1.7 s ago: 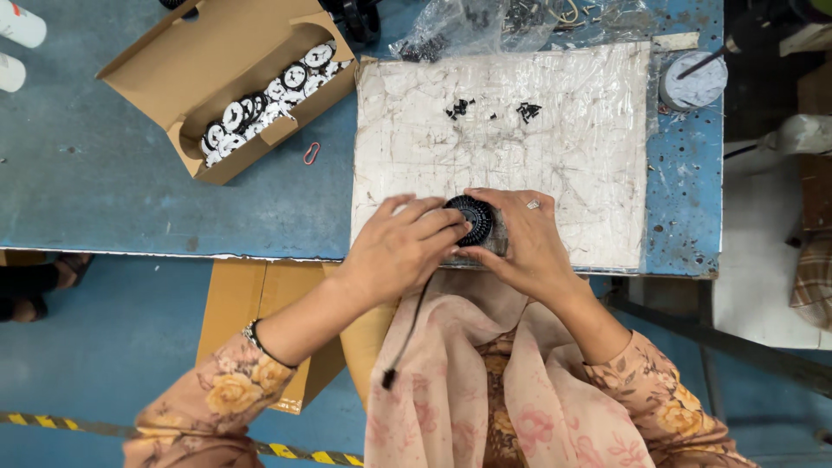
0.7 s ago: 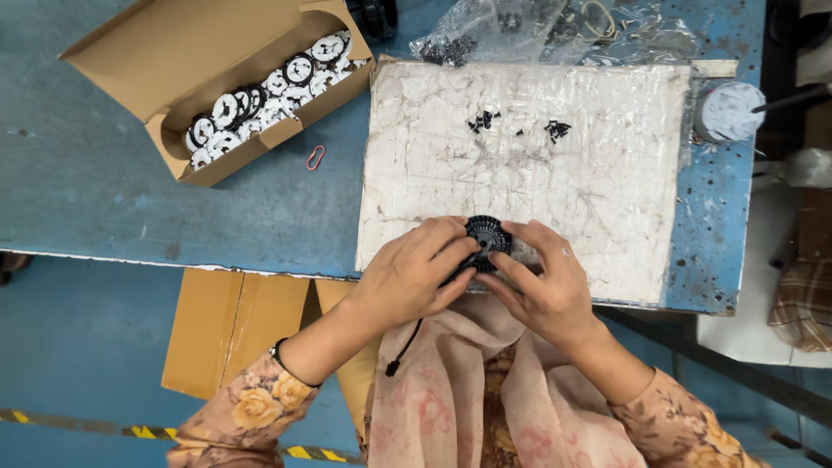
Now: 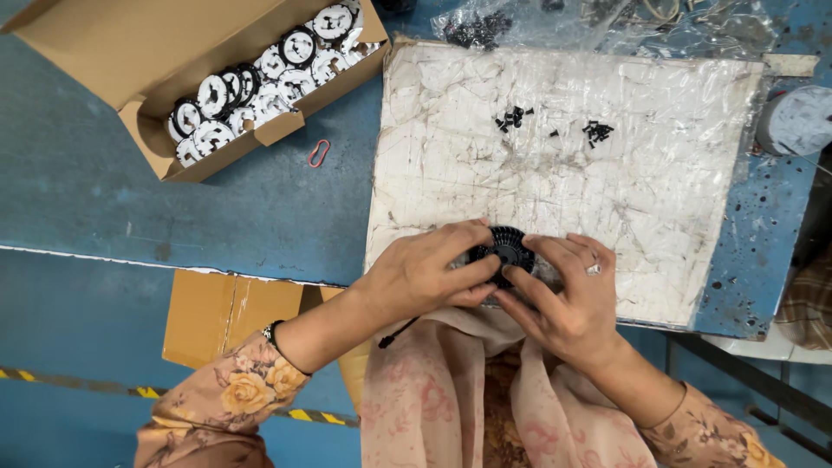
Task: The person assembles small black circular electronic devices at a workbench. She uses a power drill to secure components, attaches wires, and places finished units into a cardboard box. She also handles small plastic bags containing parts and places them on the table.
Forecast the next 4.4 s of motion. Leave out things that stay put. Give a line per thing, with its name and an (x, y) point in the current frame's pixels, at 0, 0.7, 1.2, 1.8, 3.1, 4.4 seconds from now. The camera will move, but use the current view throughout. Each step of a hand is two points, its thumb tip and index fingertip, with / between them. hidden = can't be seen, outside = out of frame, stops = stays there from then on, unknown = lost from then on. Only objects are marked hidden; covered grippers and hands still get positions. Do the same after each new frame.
black round LED lamp with cable: (504, 256) (500, 271) (503, 270) (495, 272) stops
green electric screwdriver: outside outside hidden hidden (712, 280) (679, 296)
left hand: (489, 289)/(492, 262) (502, 301)/(493, 266) (502, 302)/(490, 267) (501, 309)/(484, 255) (507, 314)/(498, 248) (506, 307)/(498, 244)
right hand: (501, 293)/(514, 271) (560, 153)/(567, 142) (548, 143)/(554, 136) (529, 298)/(509, 277) (746, 414)/(776, 344) (749, 440)/(647, 311)

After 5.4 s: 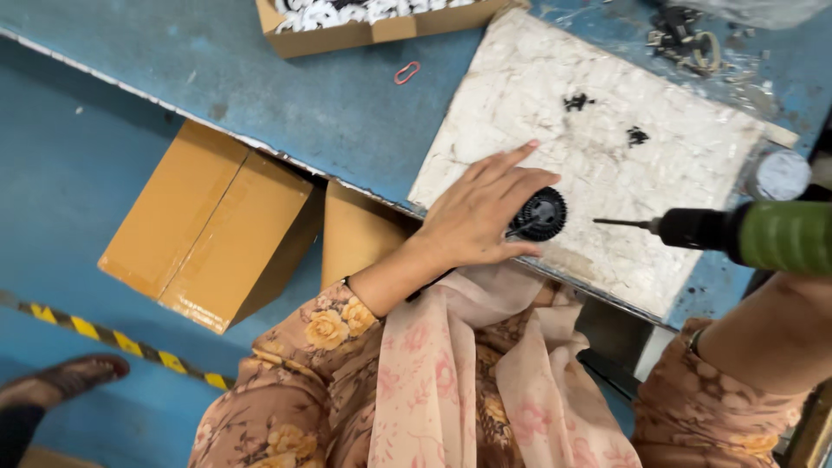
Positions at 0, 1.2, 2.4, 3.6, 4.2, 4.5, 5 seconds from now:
black round LED lamp with cable: (538, 214) (562, 184) (623, 197) (590, 204) (539, 93) outside outside
green electric screwdriver: (774, 235) outside stops
clear plastic parts bag: (770, 10) (770, 10) (770, 10) (770, 10) (770, 10) (770, 10) outside
left hand: (539, 256)/(552, 178) (518, 156)/(571, 170) (443, 239)/(453, 245) (589, 243)/(590, 164) (535, 133)/(519, 42) outside outside
right hand: outside outside (651, 212)/(626, 171) (627, 202)/(614, 187) (674, 121)/(694, 87) (775, 41)/(789, 21) outside

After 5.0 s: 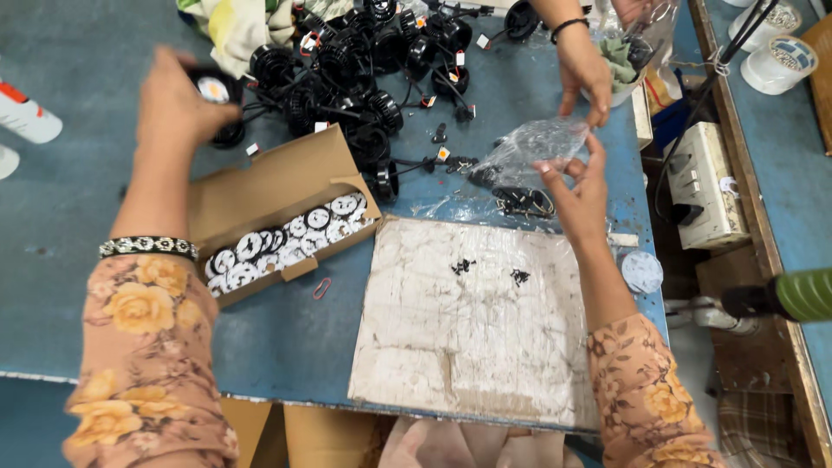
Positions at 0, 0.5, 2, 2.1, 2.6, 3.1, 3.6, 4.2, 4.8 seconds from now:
black round LED lamp with cable: (212, 91) (224, 152) stops
clear plastic parts bag: (533, 153) (509, 152) (526, 145) (523, 144) (503, 96) stops
left hand: (236, 111)/(185, 63) (283, 95)/(257, 61) (482, 200)/(482, 187) (488, 204)/(486, 184) (495, 146)/(492, 143) (558, 156)/(562, 142) (356, 451)/(371, 448) (360, 372)/(359, 364) (226, 429)/(229, 412)
right hand: (545, 164)/(578, 129) (499, 177)/(498, 167) (519, 302)/(552, 244) (531, 350)/(553, 295) (541, 357)/(543, 327) (543, 355)/(544, 330) (551, 352)/(545, 341) (542, 384)/(536, 341) (624, 433)/(624, 401)

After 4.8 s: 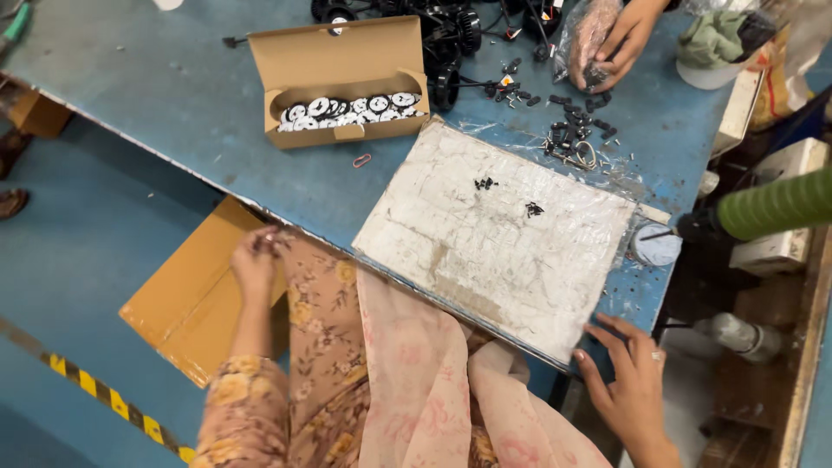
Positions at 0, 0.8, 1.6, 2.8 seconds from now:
left hand: (269, 239)/(275, 228) (286, 250)/(283, 254) (360, 123)/(356, 89) (370, 114)/(336, 74)
right hand: (576, 355)/(588, 327) (577, 337)/(579, 328) stops

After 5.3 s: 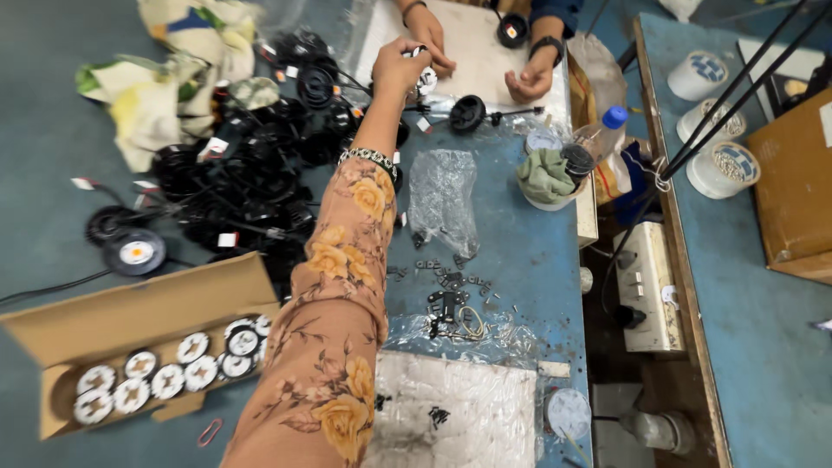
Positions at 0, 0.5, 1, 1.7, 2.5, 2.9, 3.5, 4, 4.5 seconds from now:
handful of white and black discs: (421, 73) (440, 93) (461, 117) (461, 117) hidden hidden hidden hidden hidden
black round lamp housing with loose wired chip: (300, 306) (300, 306) (300, 306) (352, 304) outside outside outside outside outside
left hand: (432, 52)/(425, 46) (425, 103)/(426, 90) (410, 83)/(406, 67) (355, 288)/(361, 251) outside outside outside outside outside

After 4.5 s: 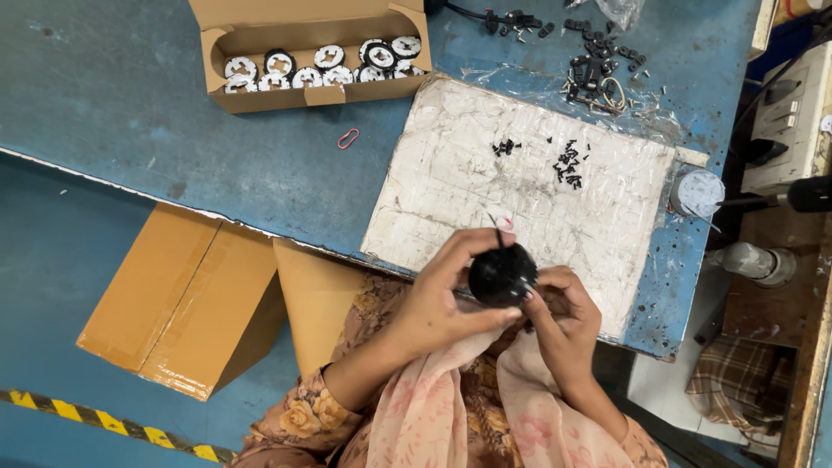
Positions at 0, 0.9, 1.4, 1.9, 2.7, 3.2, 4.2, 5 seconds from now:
black round lamp housing with loose wired chip: (502, 276) (521, 296) (516, 281) (501, 300) (509, 271) (533, 263) (535, 281) (522, 270)
left hand: (512, 316)/(508, 242) (518, 339)/(533, 265) (522, 328)/(529, 253) (506, 310)/(514, 280) (507, 280)/(511, 240) (501, 276)/(500, 265) (521, 254)/(527, 245) (532, 239)/(524, 238)
right hand: (530, 294)/(532, 283) (542, 311)/(519, 295) (530, 321)/(546, 257) (500, 336)/(530, 262) (486, 305)/(518, 244) (502, 291)/(542, 234) (496, 291)/(560, 267) (533, 255)/(546, 220)

